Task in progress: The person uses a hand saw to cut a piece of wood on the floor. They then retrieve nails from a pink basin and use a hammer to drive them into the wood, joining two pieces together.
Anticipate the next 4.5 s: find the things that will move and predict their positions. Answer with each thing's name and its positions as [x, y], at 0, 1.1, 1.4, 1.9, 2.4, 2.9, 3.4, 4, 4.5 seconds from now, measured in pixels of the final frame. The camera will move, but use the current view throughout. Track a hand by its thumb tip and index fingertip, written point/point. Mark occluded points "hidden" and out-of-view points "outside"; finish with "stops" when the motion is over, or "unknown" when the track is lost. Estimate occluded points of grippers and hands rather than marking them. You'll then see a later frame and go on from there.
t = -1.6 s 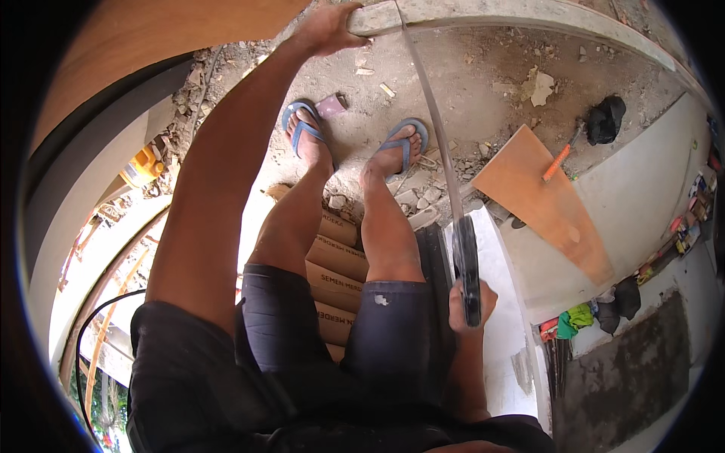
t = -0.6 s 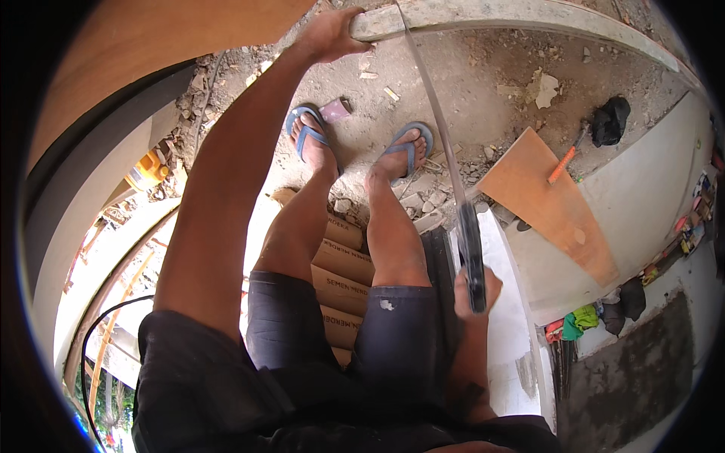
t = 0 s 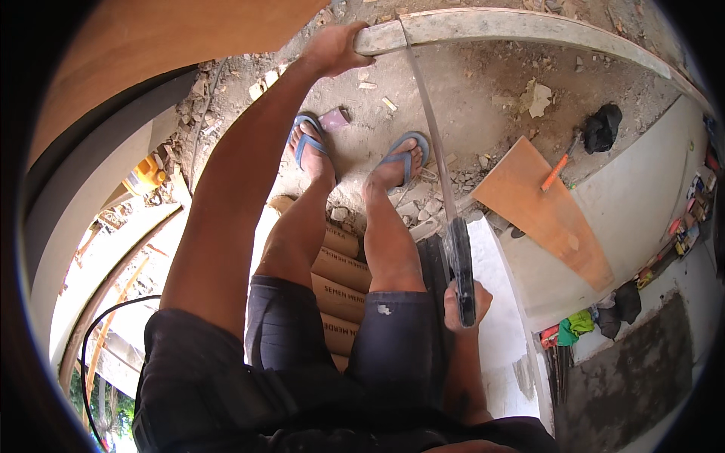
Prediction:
hand saw with black handle: [449, 198] [438, 155] [441, 172] [566, 167] [561, 170] [557, 193] [542, 204] [525, 188] [440, 178]
long wooden beam with attached plywood strip: [527, 25] [531, 27] [523, 26] [520, 38] [518, 43] [518, 55] [523, 49] [500, 26] [496, 30]
left hand: [372, 62]/[364, 26] [370, 64]/[361, 28] [369, 57]/[361, 22] [378, 77]/[371, 47] [372, 99]/[370, 67] [376, 117]/[365, 90] [364, 108]/[359, 80] [337, 92]/[325, 61] [368, 99]/[345, 50]
right hand: [449, 277]/[454, 280] [442, 237]/[447, 238] [441, 254]/[446, 253] [516, 319]/[518, 315] [527, 286]/[529, 285] [522, 306]/[525, 304] [503, 306]/[505, 306] [495, 306]/[498, 309] [438, 274]/[448, 273]

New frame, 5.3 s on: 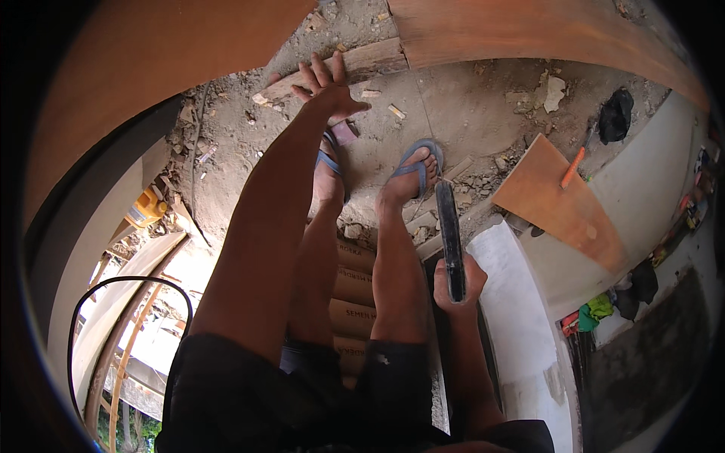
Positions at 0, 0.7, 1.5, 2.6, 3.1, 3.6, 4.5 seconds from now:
hand saw with black handle: [442, 176] [445, 188] [451, 190] [445, 177] [436, 142] [574, 216] [510, 122]
right hand: [444, 271]/[449, 270] [447, 278]/[450, 278] [449, 276]/[453, 276] [447, 241]/[449, 240] [436, 220]/[440, 219] [510, 300]/[514, 303] [428, 21]/[463, 1]

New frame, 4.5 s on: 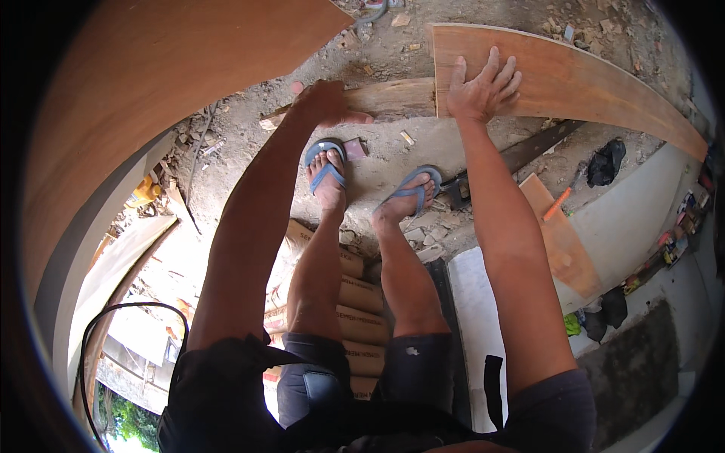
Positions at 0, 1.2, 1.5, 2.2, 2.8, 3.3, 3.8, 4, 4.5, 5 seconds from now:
hand saw with black handle: [515, 156] [515, 156] [515, 156] [515, 156] [515, 156] [576, 251] [490, 154] [492, 141] [486, 156] [488, 157]
long wooden beam with attached plywood strip: [538, 79] [597, 126] [590, 128] [565, 113] [571, 103] [582, 102] [582, 111] [582, 109] [581, 106] [584, 98]
left hand: [370, 125]/[338, 96] [364, 124]/[336, 91] [362, 103]/[357, 83] [409, 89]/[402, 67] [403, 84]/[399, 60] [406, 83]/[399, 55] [437, 87]/[427, 61] [437, 86]/[427, 60] [434, 82]/[421, 58] [433, 78]/[420, 52]
right hand: [457, 62]/[494, 50] [510, 134]/[529, 88] [508, 138]/[518, 109] [503, 151]/[528, 142] [447, 188]/[458, 181] [496, 282]/[501, 280] [469, 216]/[472, 219] [474, 211]/[476, 211] [467, 220]/[469, 221] [468, 218]/[471, 218]

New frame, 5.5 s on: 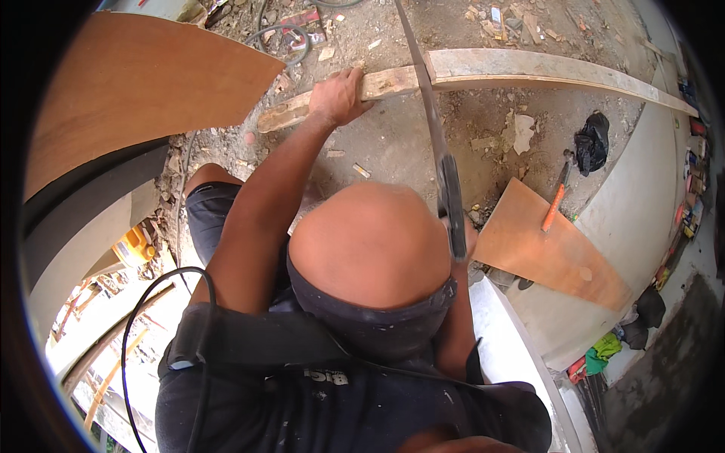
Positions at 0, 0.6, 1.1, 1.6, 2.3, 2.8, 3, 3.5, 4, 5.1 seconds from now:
hand saw with black handle: [438, 136] [437, 98] [435, 111] [443, 145] [436, 112] [438, 132] [443, 180] [445, 185] [573, 194] [509, 158]
long wooden beam with attached plywood strip: [532, 68] [536, 73] [526, 68] [531, 68] [529, 68] [527, 71] [525, 72] [552, 99] stops
short wooden offcut: hidden hidden hidden hidden hidden hidden hidden [349, 90] [341, 75] [345, 85]
left hand: [374, 101]/[356, 81] [379, 103]/[362, 81] [378, 97]/[360, 74] [371, 97]/[352, 77] [375, 96]/[358, 74] [374, 99]/[357, 79] [369, 97]/[352, 77] [369, 91]/[344, 70] [367, 78]/[337, 58] outside
right hand: [441, 221]/[444, 221] [439, 182]/[442, 185] [442, 196]/[445, 200] [441, 223]/[446, 223] [438, 199]/[440, 200] [440, 208]/[442, 214] [443, 247]/[446, 250] [439, 264]/[443, 263] [505, 255]/[505, 258] [502, 168]/[528, 160]

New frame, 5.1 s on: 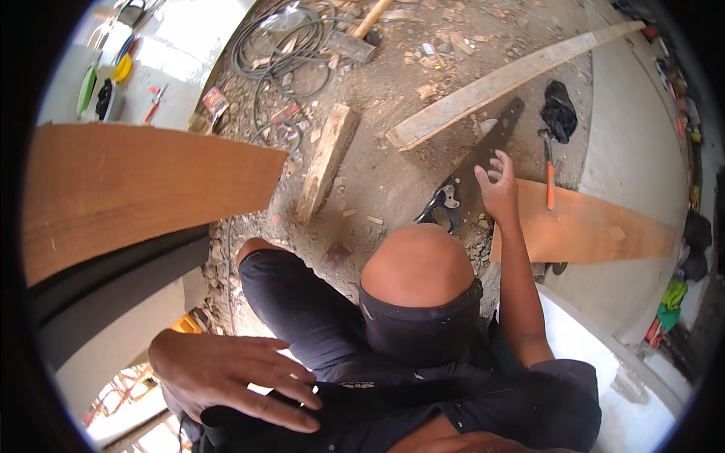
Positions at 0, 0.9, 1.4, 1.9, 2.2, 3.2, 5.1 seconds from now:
long wooden beam with attached plywood strip: [504, 82] [474, 82] [466, 74] [503, 48] [524, 50] [541, 21] hidden
left hand: [246, 441]/[312, 423] [413, 142]/[405, 96] [398, 122]/[381, 90] [395, 119]/[378, 83] [391, 132]/[381, 94] [315, 305]/[288, 268] unknown
right hand: [469, 167]/[489, 148] [452, 128]/[468, 110] [468, 177]/[480, 173] [402, 136]/[424, 129] [399, 131]/[423, 116] [453, 251]/[471, 193] [203, 430]/[202, 419]

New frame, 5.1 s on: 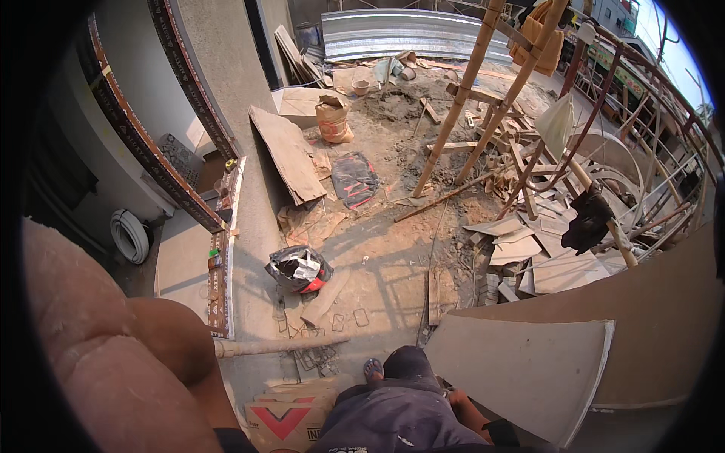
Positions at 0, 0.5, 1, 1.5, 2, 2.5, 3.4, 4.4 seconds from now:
right hand: [439, 389]/[442, 387] [429, 277]/[435, 282] [416, 193]/[419, 199] [410, 146]/[412, 152] [426, 122]/[427, 127] [438, 114]/[437, 118] [493, 97]/[493, 100] [536, 99]/[535, 101]

